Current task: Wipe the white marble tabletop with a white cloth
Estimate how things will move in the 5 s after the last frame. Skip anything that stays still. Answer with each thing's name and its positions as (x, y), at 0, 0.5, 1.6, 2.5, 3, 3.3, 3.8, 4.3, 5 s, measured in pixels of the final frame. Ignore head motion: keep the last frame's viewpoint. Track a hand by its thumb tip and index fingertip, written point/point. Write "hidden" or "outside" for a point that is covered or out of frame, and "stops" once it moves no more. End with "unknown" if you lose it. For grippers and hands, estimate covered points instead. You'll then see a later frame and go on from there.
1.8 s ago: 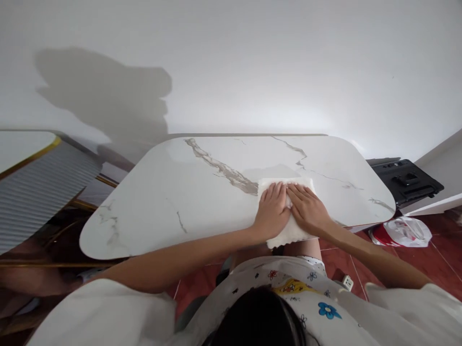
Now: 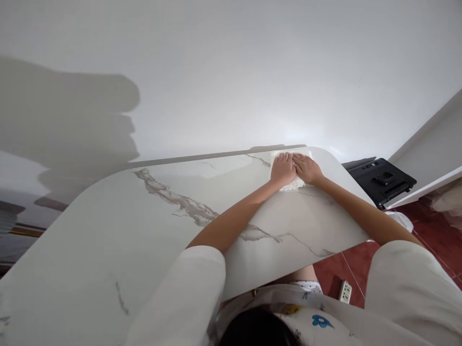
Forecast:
white cleaning cloth: (292, 169) (312, 223) (296, 159) (342, 194) (276, 248) (252, 249) stops
left hand: (293, 164)/(291, 154) (313, 217)/(310, 197) (300, 153)/(298, 146) (344, 191)/(341, 176) (270, 240)/(282, 218) (244, 243)/(259, 220) stops
right hand: (296, 164)/(290, 156) (318, 219)/(309, 201) (301, 153)/(295, 147) (346, 192)/(339, 181) (275, 184)/(269, 186) (265, 185)/(265, 190) (263, 183)/(265, 189) (262, 183)/(266, 188) (264, 185)/(267, 185)

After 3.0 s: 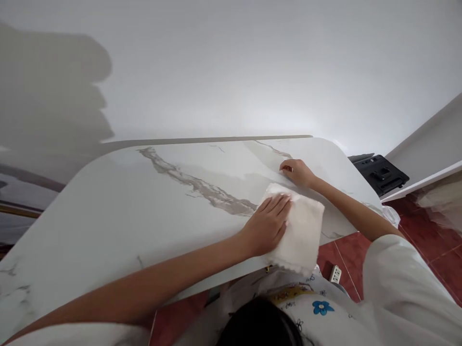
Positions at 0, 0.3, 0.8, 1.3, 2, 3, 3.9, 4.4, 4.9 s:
white cleaning cloth: (290, 229) (269, 229) (269, 228) (269, 228) (269, 227) (270, 227) (269, 229) (220, 251) (43, 275)
left hand: (285, 221)/(295, 202) (261, 223)/(274, 203) (262, 223)/(275, 202) (261, 223)/(275, 202) (262, 223)/(273, 203) (262, 223)/(274, 202) (263, 223)/(274, 202) (218, 251)/(220, 218) (41, 262)/(57, 232)
right hand: (286, 171)/(280, 173) (276, 172)/(276, 177) (275, 169)/(276, 176) (274, 170)/(277, 175) (275, 172)/(279, 172) (278, 165)/(282, 167) (282, 121)/(279, 122) (235, 256)/(230, 229) (31, 269)/(50, 233)

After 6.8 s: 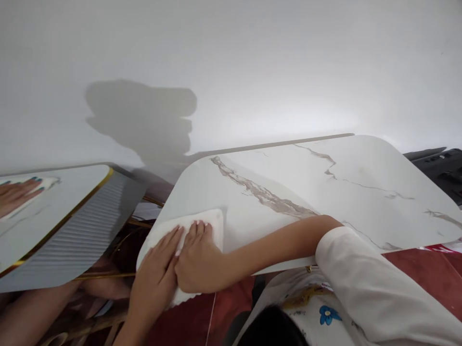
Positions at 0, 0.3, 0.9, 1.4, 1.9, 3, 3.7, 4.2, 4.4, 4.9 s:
white cleaning cloth: (184, 254) (210, 254) (220, 176) (236, 160) (239, 186) (263, 217) (257, 157) (277, 166) (279, 183) (288, 236)
left hand: (175, 254)/(183, 228) (209, 251)/(206, 222) (217, 166)/(223, 160) (233, 153)/(238, 148) (234, 178)/(240, 168) (261, 215)/(262, 197) (255, 151)/(259, 146) (275, 162)/(277, 153) (277, 178)/(278, 167) (286, 236)/(287, 209)
right hand: (178, 262)/(182, 231) (213, 258)/(211, 227) (221, 166)/(221, 157) (237, 153)/(236, 146) (237, 183)/(240, 169) (265, 216)/(261, 198) (260, 151)/(256, 145) (279, 163)/(277, 152) (281, 180)/(279, 167) (296, 239)/(285, 218)

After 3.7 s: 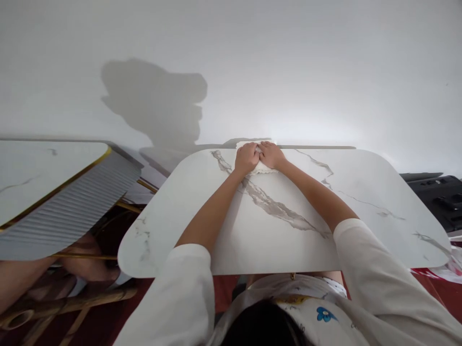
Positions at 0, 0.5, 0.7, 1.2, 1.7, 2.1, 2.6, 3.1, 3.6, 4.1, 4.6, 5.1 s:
white cleaning cloth: (257, 158) (276, 170) (275, 187) (276, 241) (304, 225) (297, 168) (309, 156) (324, 203) (362, 231) (328, 166) (346, 162) (375, 223)
left hand: (257, 152)/(261, 147) (275, 166)/(278, 157) (274, 182)/(276, 171) (275, 241)/(279, 214) (306, 227)/(308, 205) (294, 160)/(301, 156) (312, 151)/(312, 148) (323, 201)/(327, 186) (370, 232)/(368, 210) (334, 160)/(336, 157) (355, 159)/(354, 153) (385, 226)/(387, 207)
right hand: (261, 152)/(258, 146) (278, 167)/(277, 156) (278, 184)/(277, 171) (284, 246)/(276, 223) (314, 223)/(306, 206) (304, 164)/(297, 158) (315, 153)/(311, 147) (331, 204)/(327, 188) (372, 235)/(365, 213) (333, 164)/(330, 155) (353, 162)/(348, 152) (387, 226)/(382, 206)

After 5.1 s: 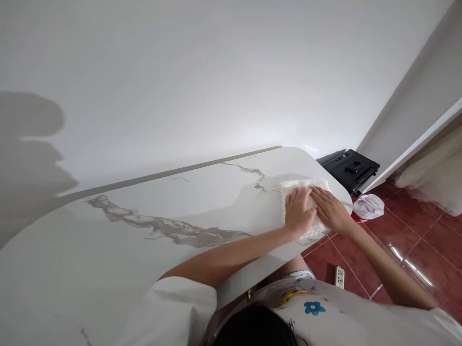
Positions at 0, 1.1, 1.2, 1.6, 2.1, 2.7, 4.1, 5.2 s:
white cleaning cloth: (306, 207) (299, 158) (295, 155) (273, 157) (298, 176) (311, 219) (261, 182) (251, 197)
left hand: (312, 206)/(311, 190) (302, 155)/(302, 149) (297, 152)/(297, 147) (275, 153)/(277, 149) (301, 172)/(300, 163) (313, 220)/(313, 201) (260, 176)/(259, 167) (246, 190)/(249, 179)
right hand: (314, 206)/(307, 190) (304, 156)/(300, 150) (299, 152)/(295, 147) (278, 154)/(275, 147) (304, 174)/(299, 165) (318, 220)/(311, 202) (265, 175)/(257, 167) (253, 191)/(247, 181)

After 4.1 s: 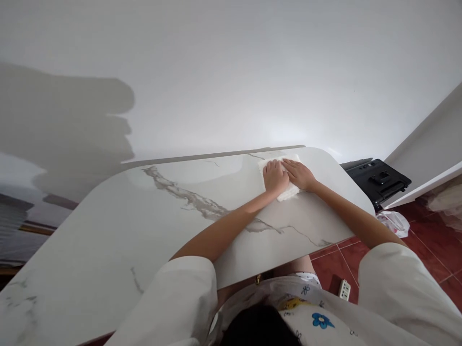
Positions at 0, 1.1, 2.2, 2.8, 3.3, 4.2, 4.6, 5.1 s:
white cleaning cloth: (282, 177) (271, 189) (260, 185) (270, 238) (238, 203) (215, 179) (220, 228) (178, 257)
left hand: (282, 171)/(282, 163) (268, 182)/(272, 173) (257, 180)/(259, 170) (264, 235)/(267, 213) (233, 195)/(237, 181) unknown
right hand: (287, 172)/(280, 162) (274, 184)/(269, 174) (262, 180)/(258, 169) (271, 236)/(267, 215) (238, 197)/(237, 180) (211, 175)/(213, 163) (216, 229)/(216, 207) (167, 258)/(167, 232)

